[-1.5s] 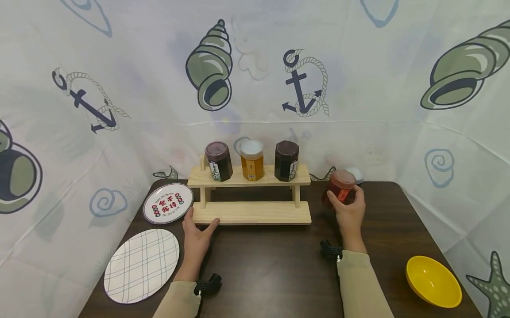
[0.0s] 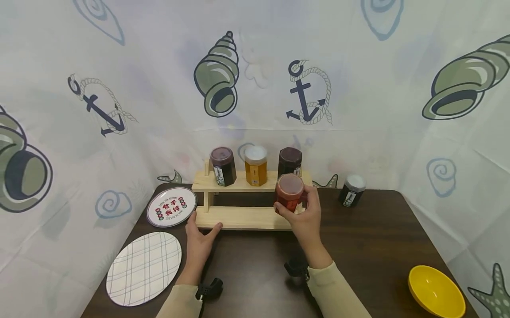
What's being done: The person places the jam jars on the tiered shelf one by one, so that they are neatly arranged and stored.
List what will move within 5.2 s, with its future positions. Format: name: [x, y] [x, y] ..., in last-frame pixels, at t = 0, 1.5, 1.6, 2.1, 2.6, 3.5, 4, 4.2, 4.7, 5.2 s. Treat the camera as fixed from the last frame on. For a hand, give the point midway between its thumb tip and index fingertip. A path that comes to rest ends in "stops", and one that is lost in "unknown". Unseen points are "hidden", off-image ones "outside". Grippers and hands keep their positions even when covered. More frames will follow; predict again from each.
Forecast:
red jam jar: [288, 193] [257, 208] stops
right hand: [279, 194] [252, 210] [252, 209] [251, 209] [251, 209] [274, 201] [324, 179] [348, 177] [359, 191] [350, 191]

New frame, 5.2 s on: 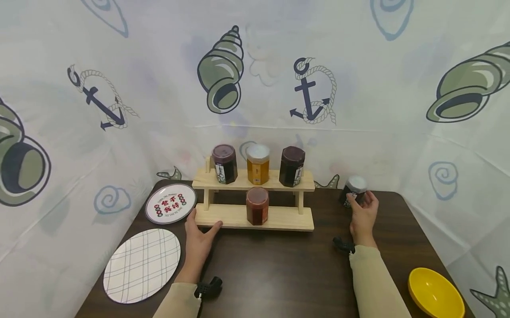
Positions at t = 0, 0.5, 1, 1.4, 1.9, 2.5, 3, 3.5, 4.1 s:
dark jam jar with white lid: [352, 192] [353, 191] [354, 191] [354, 190] [354, 192] [354, 194] [356, 191] [357, 180] [325, 184]
right hand: [352, 192] [348, 191] [346, 191] [345, 192] [345, 192] [345, 193] [347, 190] [348, 180] [316, 183]

